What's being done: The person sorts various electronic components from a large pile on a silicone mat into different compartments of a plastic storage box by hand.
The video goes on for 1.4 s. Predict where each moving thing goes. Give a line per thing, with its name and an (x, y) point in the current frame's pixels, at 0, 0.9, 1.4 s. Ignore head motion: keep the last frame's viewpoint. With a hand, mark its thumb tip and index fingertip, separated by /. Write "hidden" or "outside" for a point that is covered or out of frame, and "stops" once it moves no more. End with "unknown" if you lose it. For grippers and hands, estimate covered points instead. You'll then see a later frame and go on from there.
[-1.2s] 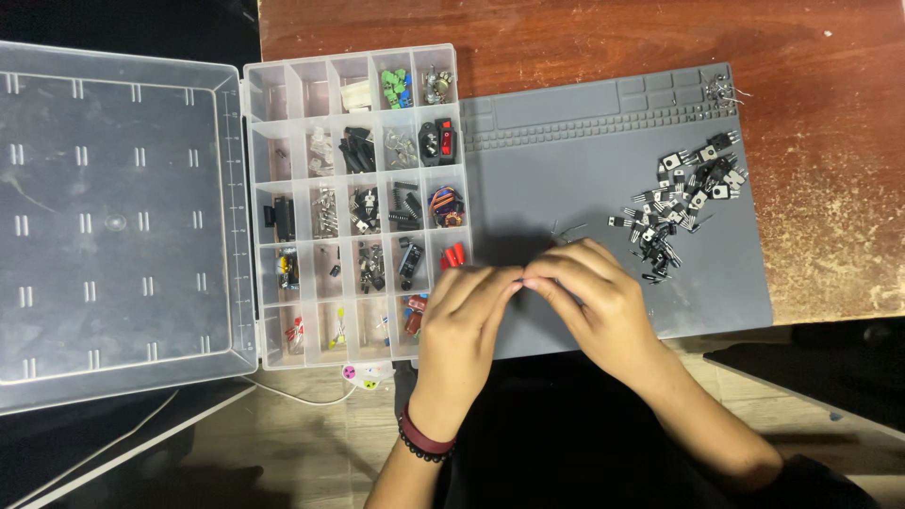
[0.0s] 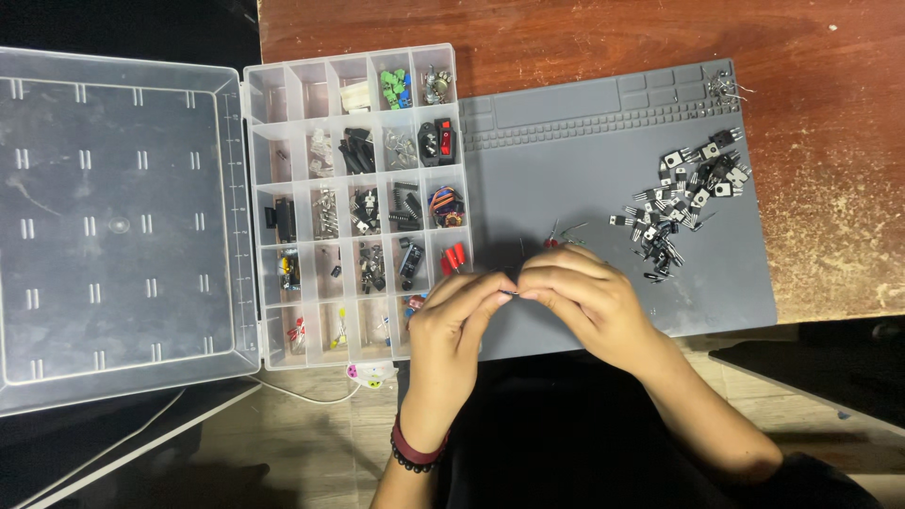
small blue LED: (511, 293) (411, 318) (368, 329)
left hand: (503, 292)/(515, 284) (464, 313)/(468, 298) (373, 342)/(364, 319)
right hand: (526, 286)/(513, 286) (547, 283)/(533, 270) (536, 255)/(519, 246)

